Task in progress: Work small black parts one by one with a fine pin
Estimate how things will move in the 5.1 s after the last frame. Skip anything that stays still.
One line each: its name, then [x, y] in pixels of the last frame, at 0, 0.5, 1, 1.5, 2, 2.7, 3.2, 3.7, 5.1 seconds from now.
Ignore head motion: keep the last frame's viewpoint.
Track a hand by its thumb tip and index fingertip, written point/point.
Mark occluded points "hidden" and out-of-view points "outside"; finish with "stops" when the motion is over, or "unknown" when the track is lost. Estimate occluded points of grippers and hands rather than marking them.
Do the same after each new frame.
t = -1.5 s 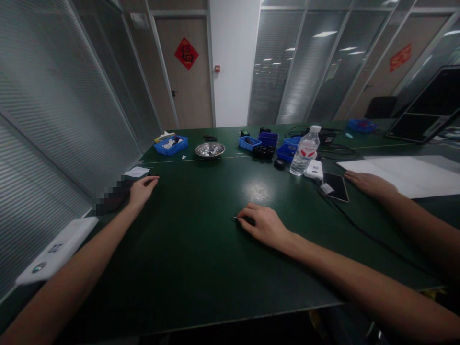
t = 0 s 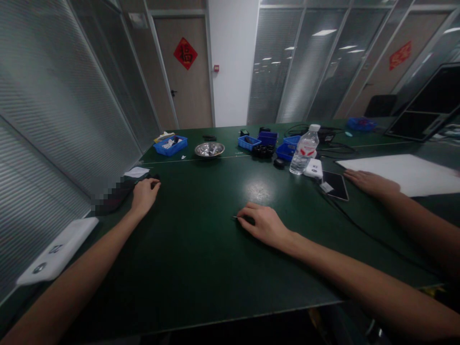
small black part with green circuit board: hidden hidden hidden hidden [160, 183] [163, 183] [163, 183] [163, 183] [232, 227]
left hand: [160, 184]/[160, 183] [161, 184]/[160, 183] [162, 185]/[160, 184] [160, 185]/[159, 184] [161, 184]/[161, 184] [162, 184]/[164, 183] [162, 185]/[164, 184] [162, 185]/[164, 185] [225, 235]/[235, 229]

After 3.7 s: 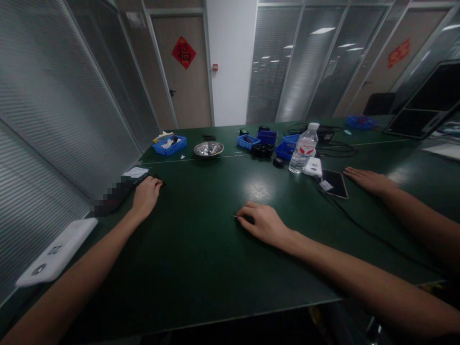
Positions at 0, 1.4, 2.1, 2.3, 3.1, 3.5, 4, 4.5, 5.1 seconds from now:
small black part with green circuit board: [162, 183] [232, 227] [233, 223] [232, 222] [224, 218] stops
left hand: [162, 185]/[164, 185] [225, 234]/[235, 228] [223, 231]/[233, 230] [224, 228]/[233, 222] [221, 221]/[226, 215] [220, 219]/[227, 212] [221, 220]/[228, 213] [224, 224]/[233, 219] [221, 220]/[229, 218]

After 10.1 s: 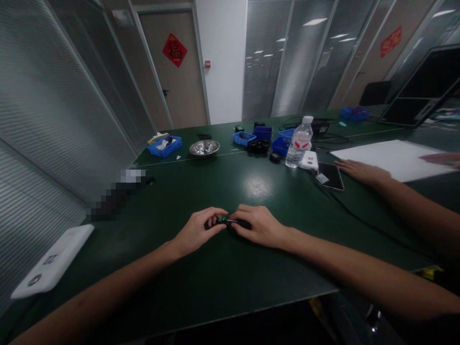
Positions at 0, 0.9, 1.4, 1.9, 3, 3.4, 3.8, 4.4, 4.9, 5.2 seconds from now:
fine metal pin tool with black handle: [239, 222] [239, 221] [239, 221] [239, 221] [238, 220] [237, 219] [243, 208] [244, 211] stops
left hand: [225, 228]/[228, 217] [224, 230]/[229, 220] [224, 227]/[227, 220] [224, 228]/[230, 221] [221, 223]/[224, 222] [220, 221]/[223, 218] [218, 220]/[220, 217] [219, 219]/[221, 215] [225, 223]/[228, 218] [226, 224]/[228, 219]
right hand: [235, 227]/[230, 222] [235, 224]/[230, 221] [236, 224]/[231, 221] [236, 224]/[231, 221] [236, 226]/[234, 219] [237, 225]/[233, 218] [242, 212]/[239, 208] [243, 213]/[242, 212] stops

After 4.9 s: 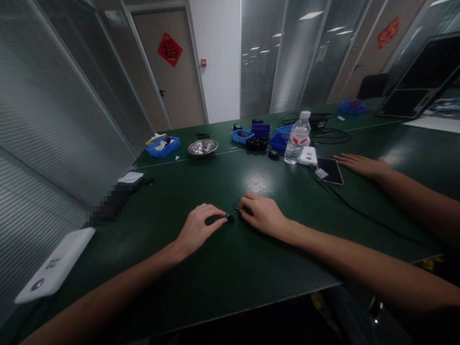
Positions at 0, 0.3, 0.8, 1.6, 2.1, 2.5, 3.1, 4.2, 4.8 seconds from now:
fine metal pin tool with black handle: [243, 209] [243, 210] [244, 210] [244, 210] [243, 210] [244, 209] [243, 209] [242, 213] [240, 219]
small black part with green circuit board: [229, 218] [228, 218] [201, 198] [157, 186] hidden hidden hidden hidden hidden
small black part with green circuit board: hidden hidden hidden hidden hidden hidden [153, 188] [228, 227] [227, 223]
left hand: [225, 221]/[228, 217] [226, 222]/[228, 217] [198, 202]/[200, 197] [158, 187]/[158, 186] [155, 188]/[155, 186] [154, 187]/[153, 186] [154, 187]/[152, 187] [222, 228]/[225, 229] [221, 228]/[223, 227]
right hand: [243, 211]/[242, 210] [243, 212]/[242, 210] [244, 212]/[242, 210] [244, 213]/[242, 211] [244, 213]/[241, 210] [244, 213]/[241, 211] [244, 214]/[241, 210] [242, 216]/[240, 213] [240, 221]/[242, 219]

